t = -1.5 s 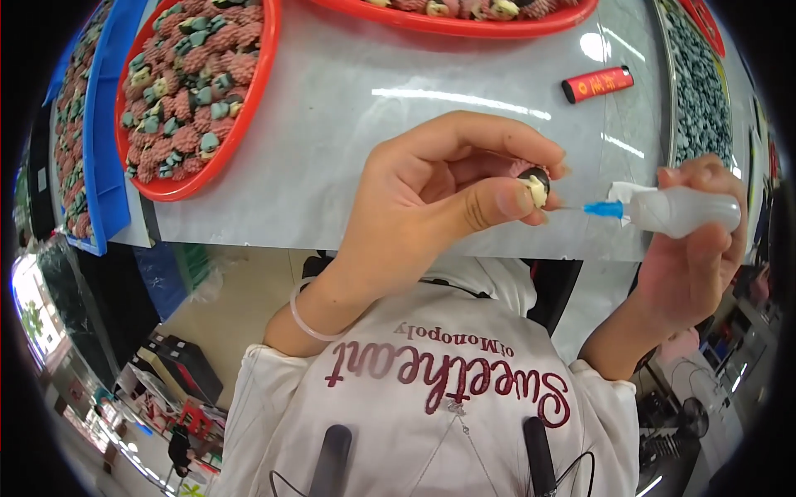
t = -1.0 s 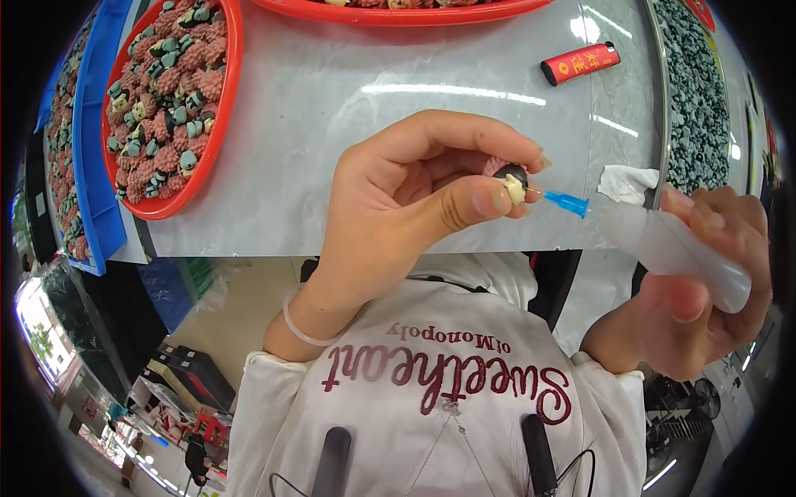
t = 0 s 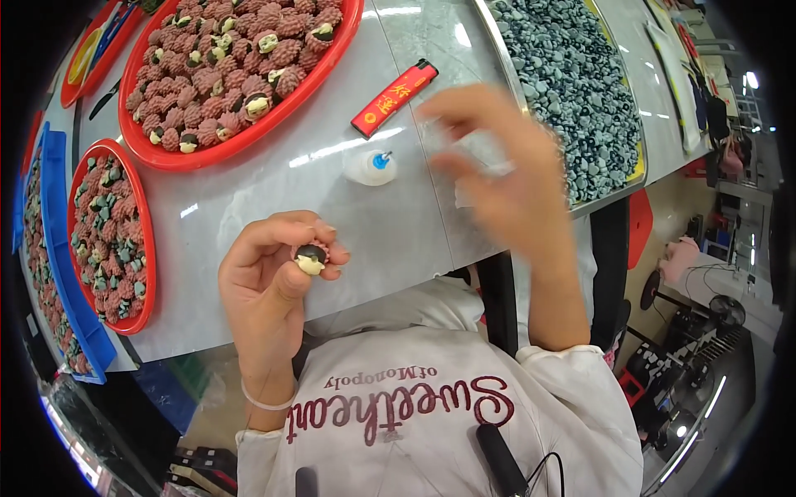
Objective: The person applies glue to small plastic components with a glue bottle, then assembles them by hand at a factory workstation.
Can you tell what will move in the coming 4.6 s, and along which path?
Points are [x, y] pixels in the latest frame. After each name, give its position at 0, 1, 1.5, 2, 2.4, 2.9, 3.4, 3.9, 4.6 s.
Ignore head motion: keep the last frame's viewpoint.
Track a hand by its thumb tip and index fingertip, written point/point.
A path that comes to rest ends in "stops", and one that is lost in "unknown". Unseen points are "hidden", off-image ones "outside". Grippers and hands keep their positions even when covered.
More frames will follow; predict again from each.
clear glue bottle with blue needle tip: [372, 165] [372, 165] [372, 165] [372, 165] [372, 165] [372, 165] [372, 165] [372, 165] [353, 214]
pink-capped figurine head: [311, 257] [313, 264] [355, 287] [363, 297] [330, 271] hidden hidden hidden hidden
small teal figurine body: hidden [572, 142] [445, 256] [389, 288] [347, 273] hidden hidden hidden hidden
left hand: [295, 278]/[307, 229] [302, 285]/[309, 232] [341, 308]/[350, 236] [359, 331]/[355, 256] [358, 305]/[352, 246] [104, 252]/[85, 237] [125, 246]/[112, 228] [128, 80]/[130, 66] [208, 234]/[200, 200]
right hand: [446, 157]/[438, 117] [586, 152]/[580, 115] [455, 286]/[465, 221] [396, 291]/[405, 281] [354, 308]/[355, 275] [354, 269]/[358, 221] [381, 244]/[381, 228] [433, 235]/[428, 221] [381, 222]/[365, 186]

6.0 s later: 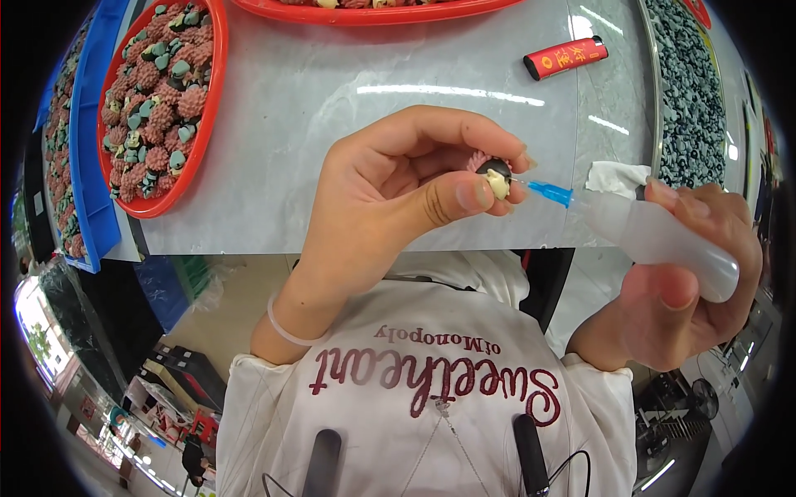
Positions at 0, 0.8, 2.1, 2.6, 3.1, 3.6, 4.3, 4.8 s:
clear glue bottle with blue needle tip: [657, 236] [566, 118] stops
pink-capped figurine head: [494, 176] [484, 189] [556, 239] [544, 243] [424, 160] hidden hidden hidden
small teal figurine body: hidden hidden [628, 246] [567, 244] [458, 165] hidden hidden hidden
left hand: [499, 191]/[499, 137] [488, 199]/[474, 155] [574, 258]/[542, 177] [557, 279]/[530, 191] [463, 219]/[450, 116] [175, 80]/[160, 59] [176, 82]/[158, 60] [221, 8]/outside
right hand: [653, 309]/[673, 206] [641, 138]/[657, 111] [630, 283]/[651, 223] [541, 261]/[588, 257] [534, 354]/[574, 215] [580, 230]/[582, 165] [558, 210]/[555, 197] [567, 210]/[566, 197]

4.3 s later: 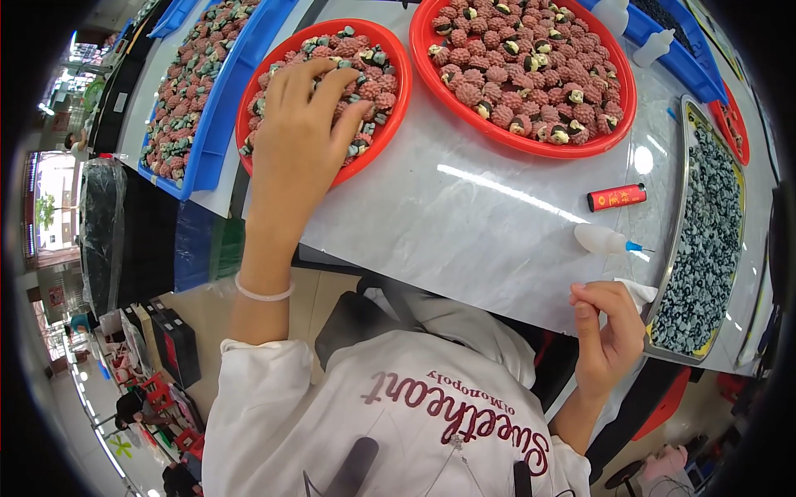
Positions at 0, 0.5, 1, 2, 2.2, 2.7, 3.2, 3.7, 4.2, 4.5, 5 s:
clear glue bottle with blue needle tip: [601, 240] [601, 240] [601, 240] [663, 310] [651, 320] [652, 322] [624, 244] stops
pink-capped figurine head: hidden hidden [518, 98] [569, 279] [568, 279] [568, 274] [559, 276] [565, 280] [567, 283] [565, 284] [572, 291]
small teal figurine body: hidden hidden hidden hidden hidden hidden hidden hidden [720, 306] [705, 321] [625, 310]
left hand: [355, 104]/[348, 77] [429, 82]/[442, 47] [529, 119]/[531, 100] [572, 285]/[573, 253] [572, 283]/[574, 255] [574, 277]/[573, 253] [558, 282]/[562, 257] [565, 285]/[567, 263] [566, 286]/[570, 264] [560, 284]/[573, 263] [577, 292]/[576, 270]
right hand: [581, 301]/[582, 292] [588, 303]/[589, 293] [606, 268]/[628, 241] [685, 332]/[678, 284] [658, 344]/[675, 299] [643, 362]/[672, 313] [607, 255]/[632, 233] [705, 285]/[711, 275] [725, 312]/[728, 295] [706, 332]/[718, 298] [626, 323]/[638, 294]

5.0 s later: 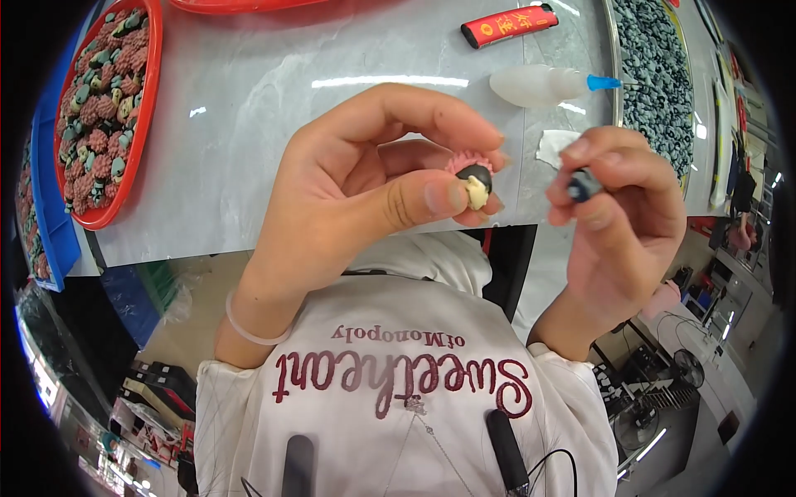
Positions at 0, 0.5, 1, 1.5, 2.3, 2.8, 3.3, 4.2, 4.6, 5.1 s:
clear glue bottle with blue needle tip: [537, 86] [537, 86] [537, 86] [537, 86] [537, 86] [537, 86] [537, 86] [654, 176] [640, 168] [639, 233]
pink-capped figurine head: [473, 181] [470, 191] [471, 160] hidden hidden hidden hidden hidden hidden hidden
small teal figurine body: [583, 185] [506, 196] hidden hidden hidden hidden hidden hidden hidden hidden
left hand: [478, 187]/[472, 140] [476, 197]/[464, 149] [482, 181]/[489, 138] [92, 116]/[88, 101] [86, 101]/[76, 86] outside outside [458, 156]/[461, 122] [471, 189]/[459, 122] [467, 186]/[460, 131]
right hand: [591, 208]/[598, 155] [483, 228]/[542, 196] [470, 241]/[507, 200] [555, 192]/[555, 122] [575, 156]/[573, 137] [578, 163]/[587, 148] [543, 122]/[557, 86] [706, 211]/[664, 134] [686, 191]/[644, 121] [617, 305]/[657, 196]

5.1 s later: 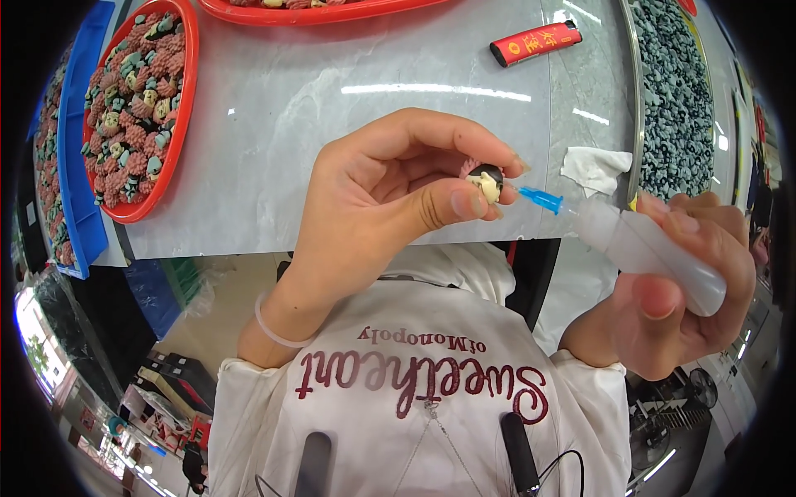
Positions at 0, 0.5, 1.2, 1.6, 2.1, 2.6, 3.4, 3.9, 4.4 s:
clear glue bottle with blue needle tip: [649, 250] [628, 111] [552, 109] stops
pink-capped figurine head: [485, 181] [482, 180] [480, 182] [479, 184] [479, 185] [511, 202] [515, 242] [505, 212] hidden
small teal figurine body: hidden hidden hidden hidden hidden [661, 216] [545, 240] [531, 216] hidden
left hand: [496, 201]/[490, 147] [480, 194]/[490, 153] unknown
right hand: [628, 317]/[670, 215] [610, 135]/[651, 110] [682, 119]/[685, 105] [711, 141]/[712, 125] [673, 127]/[676, 109] [683, 241]/[681, 186] [537, 252]/[583, 243] [511, 240]/[566, 225] [511, 265]/[555, 180]

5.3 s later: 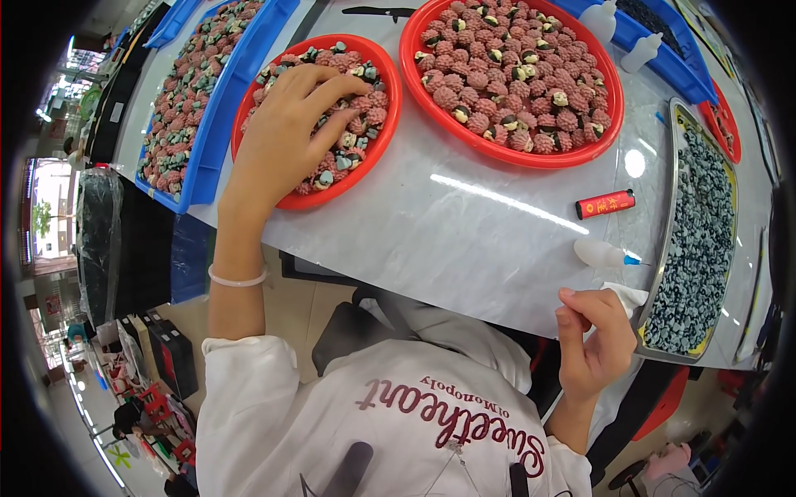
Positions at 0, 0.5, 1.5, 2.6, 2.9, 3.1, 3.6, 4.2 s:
clear glue bottle with blue needle tip: [599, 253] [599, 253] [632, 294] [645, 314] [632, 339] [627, 334] [652, 326] [624, 261]
left hand: [351, 110]/[359, 92] [456, 118]/[468, 103] [543, 271]/[552, 262] [561, 292]/[566, 263] [560, 295]/[565, 265] [562, 294]/[567, 264] [558, 285]/[563, 258] [549, 288]/[550, 264]
right hand: [562, 306]/[570, 294] [586, 314]/[591, 305] [634, 319]/[635, 271] [675, 335]/[669, 290] [649, 360]/[669, 305] [635, 375]/[661, 320] [663, 360]/[683, 313] [591, 267]/[619, 239]

